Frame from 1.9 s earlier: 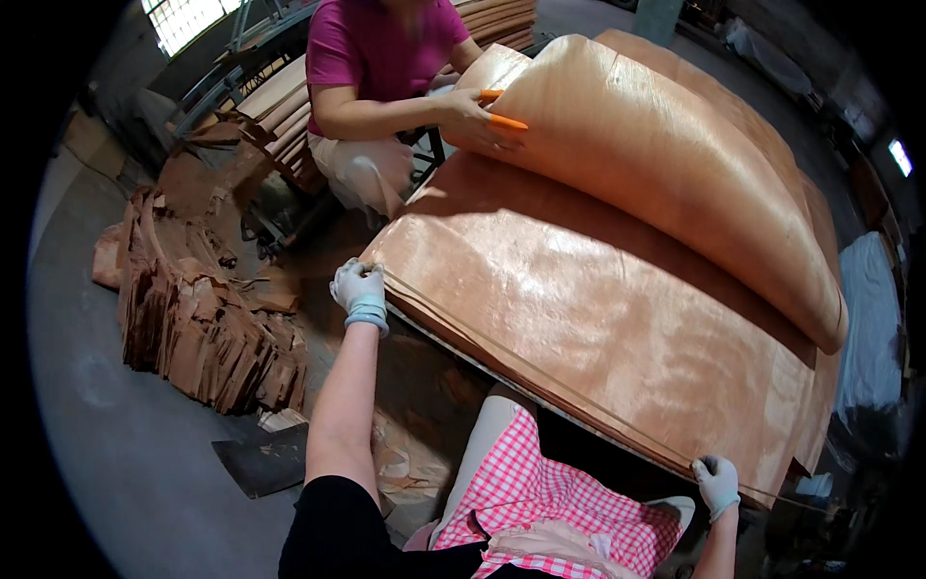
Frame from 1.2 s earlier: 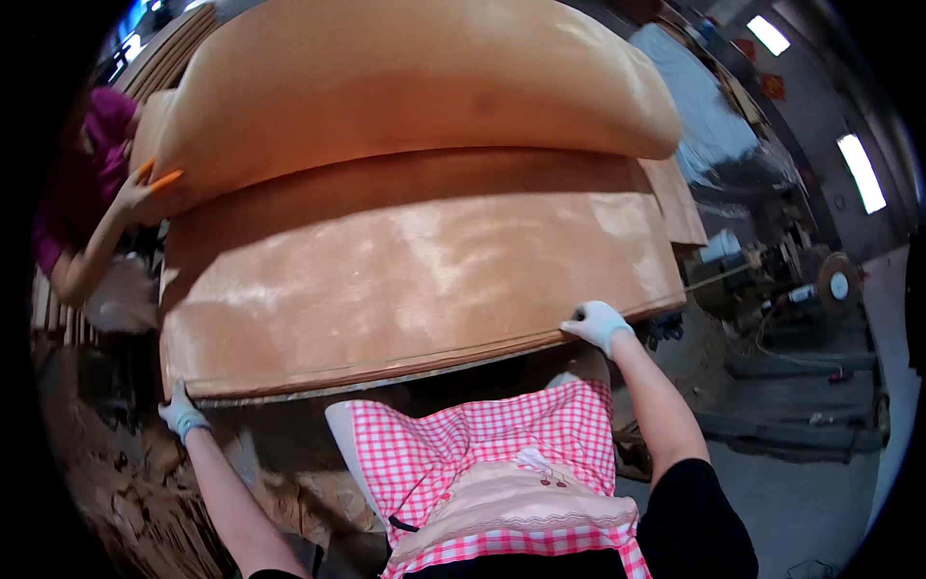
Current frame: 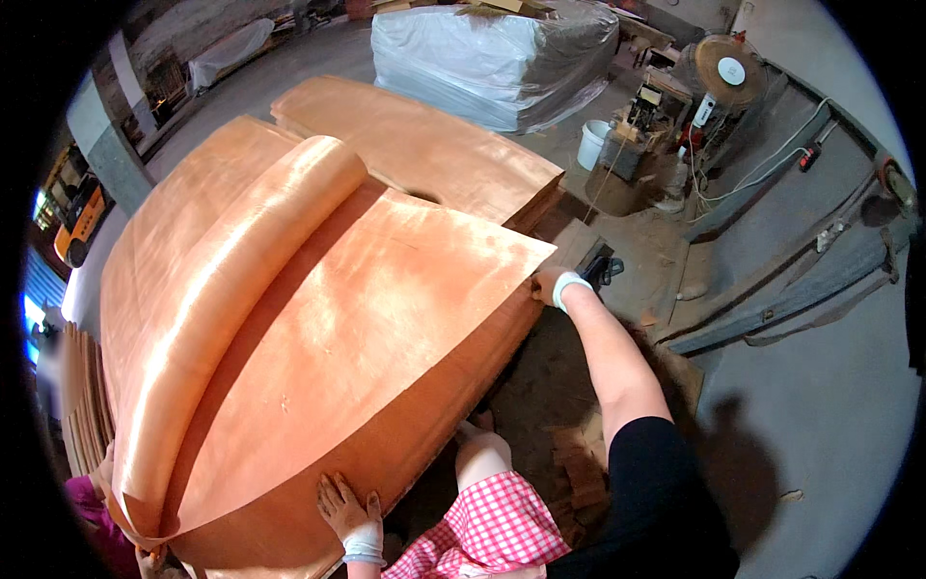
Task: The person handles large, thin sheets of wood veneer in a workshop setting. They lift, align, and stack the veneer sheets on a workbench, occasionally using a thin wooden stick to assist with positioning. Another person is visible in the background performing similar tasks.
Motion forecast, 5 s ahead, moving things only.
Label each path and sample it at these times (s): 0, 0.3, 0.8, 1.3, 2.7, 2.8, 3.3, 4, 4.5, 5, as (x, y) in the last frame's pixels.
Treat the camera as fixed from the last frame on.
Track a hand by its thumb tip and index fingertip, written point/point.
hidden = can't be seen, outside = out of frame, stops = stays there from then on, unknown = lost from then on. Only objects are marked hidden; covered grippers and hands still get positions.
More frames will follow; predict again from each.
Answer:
thin brown tape strip: (568, 291) (609, 234) (487, 402) (348, 533) (482, 369) (456, 403) (464, 416) (480, 442) (334, 546) (329, 550)
left hand: (371, 498)/(333, 477) (383, 492)/(352, 472) (425, 529)/(397, 518) outside (397, 465)/(361, 444) (393, 469)/(356, 448) (389, 482)/(353, 462) (415, 537)/(397, 525) outside outside
right hand: (534, 297)/(537, 287) (582, 278)/(584, 276) (415, 518)/(412, 513) (386, 511)/(391, 501) (425, 442)/(434, 428) (452, 409)/(456, 399) (543, 293)/(549, 283) (403, 546)/(399, 534) (415, 461)/(418, 453) (433, 437)/(446, 424)

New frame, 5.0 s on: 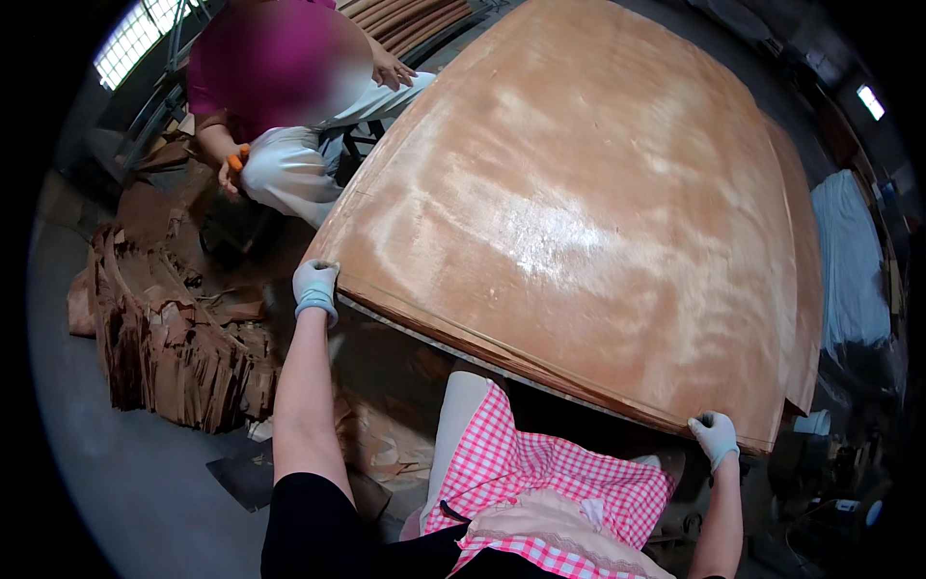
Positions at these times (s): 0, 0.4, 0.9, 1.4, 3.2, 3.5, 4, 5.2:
thin brown tape strip: (506, 355) (522, 358) (586, 384) (683, 413) (530, 357) stops
left hand: (336, 265)/(328, 269) (326, 267)/(295, 256) (436, 286)/(405, 258) (629, 391)/(636, 344) unknown
right hand: (691, 423)/(697, 426) (678, 418)/(687, 423) (663, 411)/(669, 417) (694, 420)/(691, 417) (719, 453)/(738, 453) (722, 452)/(741, 450) (711, 483)/(717, 488) (705, 379)/(725, 368)

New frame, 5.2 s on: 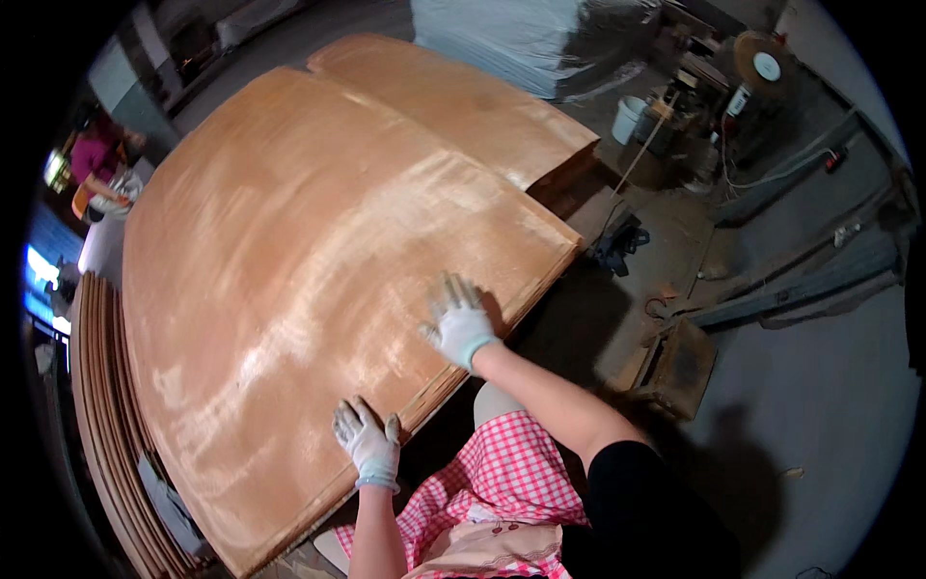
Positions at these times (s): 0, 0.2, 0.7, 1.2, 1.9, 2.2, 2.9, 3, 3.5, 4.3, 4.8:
left hand: (393, 418)/(353, 398) (395, 414)/(355, 396) (324, 456)/(292, 452) (270, 507)/(248, 511) (274, 504)/(253, 508) (318, 452)/(287, 447) (268, 499)/(250, 505) (248, 519)/(233, 530) (244, 560)/(236, 570) (257, 499)/(232, 501) (363, 409)/(333, 394)
right hand: (424, 325)/(430, 287) (407, 351)/(410, 314) (384, 381)/(381, 346) (405, 341)/(407, 305) (380, 380)/(371, 346) (381, 376)/(373, 343) (385, 371)/(376, 339) (384, 371)/(374, 339) (388, 371)/(378, 339) (385, 380)/(375, 347) (364, 394)/(360, 360)

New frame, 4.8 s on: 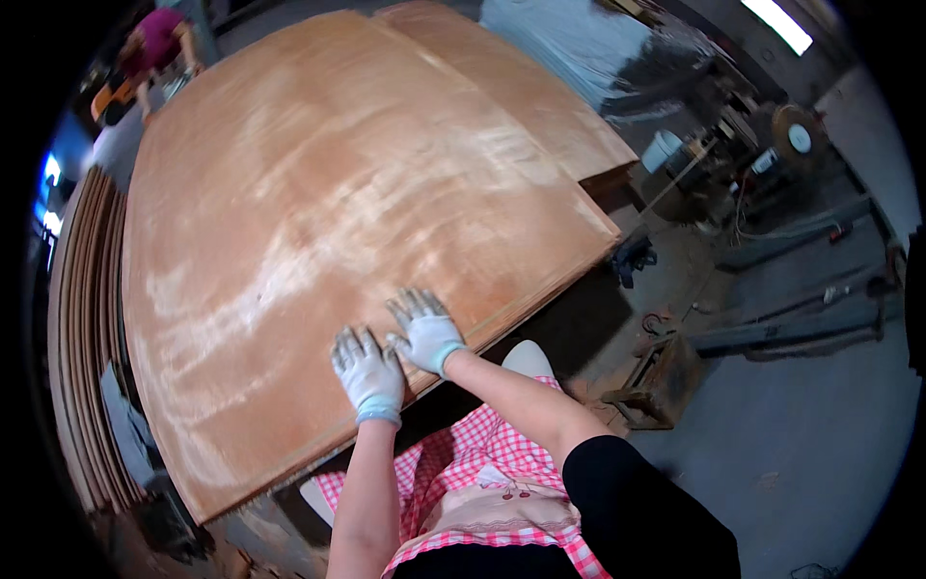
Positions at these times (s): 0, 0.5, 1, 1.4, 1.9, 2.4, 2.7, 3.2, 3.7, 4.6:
right hand: (393, 333)/(395, 298) (474, 272)/(484, 247) (525, 229)/(537, 211) (553, 230)/(569, 212) (459, 299)/(463, 263) (452, 315)/(447, 284) (458, 312)/(453, 281) (402, 353)/(396, 325) (286, 421)/(283, 405) (200, 480)/(197, 484)

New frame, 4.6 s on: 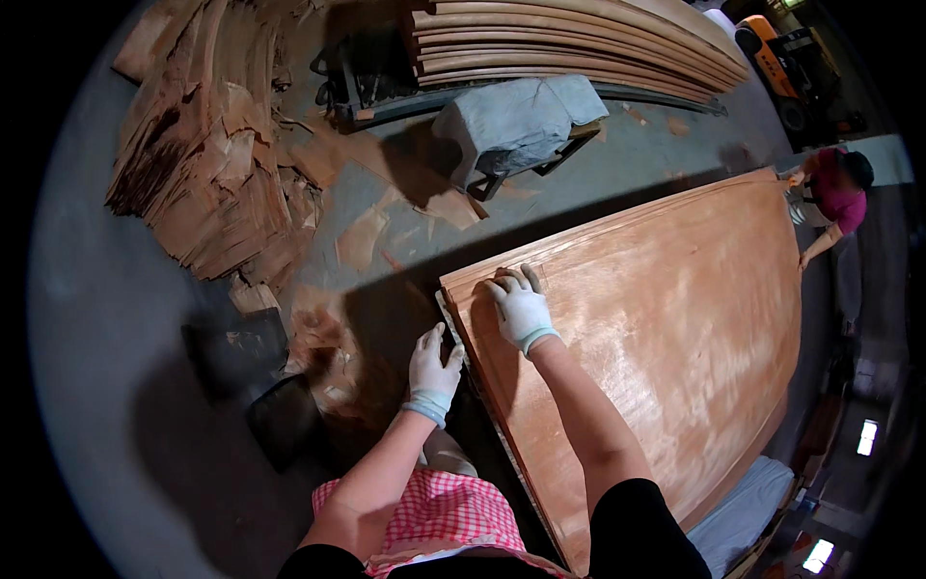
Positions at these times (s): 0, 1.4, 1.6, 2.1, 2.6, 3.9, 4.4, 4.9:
large wood veneer sheet: (673, 333) (657, 317) (659, 317) (659, 319) (656, 320) (665, 372) (660, 368) (661, 360)
left hand: (458, 349)/(438, 326) (472, 326)/(454, 310) (471, 325)/(461, 320) (468, 314)/(457, 321) (477, 337)/(457, 313) (497, 358)/(494, 350) (438, 308)/(433, 306) (454, 328)/(451, 333)
right hand: (498, 302)/(489, 286) (500, 305)/(499, 296) (498, 301)/(498, 294) (489, 293)/(490, 279) (506, 303)/(502, 293) (544, 506)/(508, 480) (537, 497)/(529, 492) (533, 496)/(518, 499)

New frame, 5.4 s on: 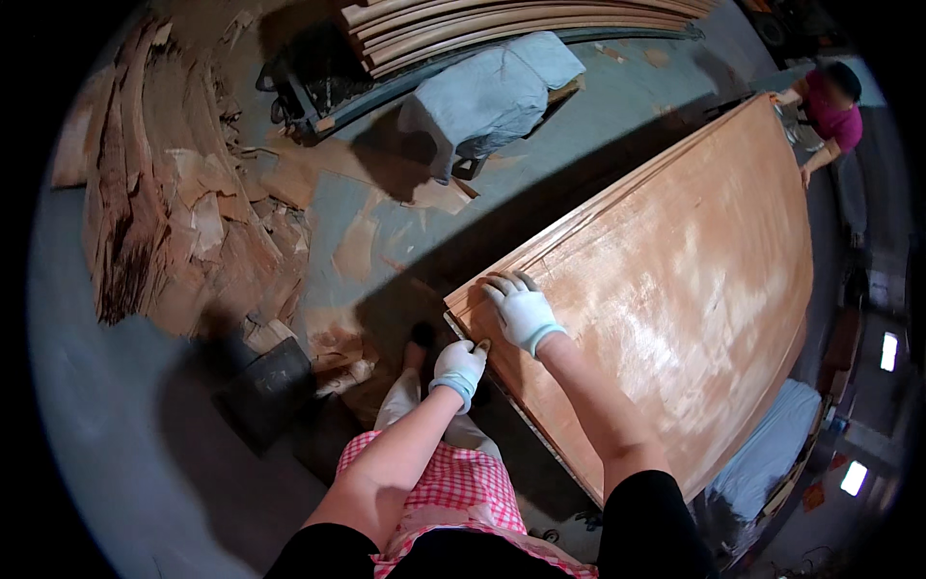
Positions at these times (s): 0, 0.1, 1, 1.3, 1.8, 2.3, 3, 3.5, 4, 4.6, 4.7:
large wood veneer sheet: (680, 289) (676, 286) (674, 284) (674, 284) (672, 285) (672, 289) (670, 284) (668, 281) (665, 274) (670, 279) (670, 281)
left hand: (485, 342)/(474, 358) (486, 344)/(475, 358) (485, 330)/(471, 324) (480, 328)/(468, 329) (474, 320)/(469, 320) (485, 335)/(474, 335) (480, 333)/(468, 328) (476, 329)/(466, 330) (472, 328)/(465, 324) (473, 318)/(468, 320) (474, 319)/(468, 320)
right hand: (500, 308)/(486, 290) (501, 303)/(485, 290) (498, 307)/(499, 299) (497, 306)/(501, 298) (490, 298)/(490, 284) (500, 308)/(486, 280) (498, 304)/(498, 290) (480, 315)/(484, 295) (479, 314)/(488, 301) (475, 303)/(472, 287) (476, 304)/(473, 288)

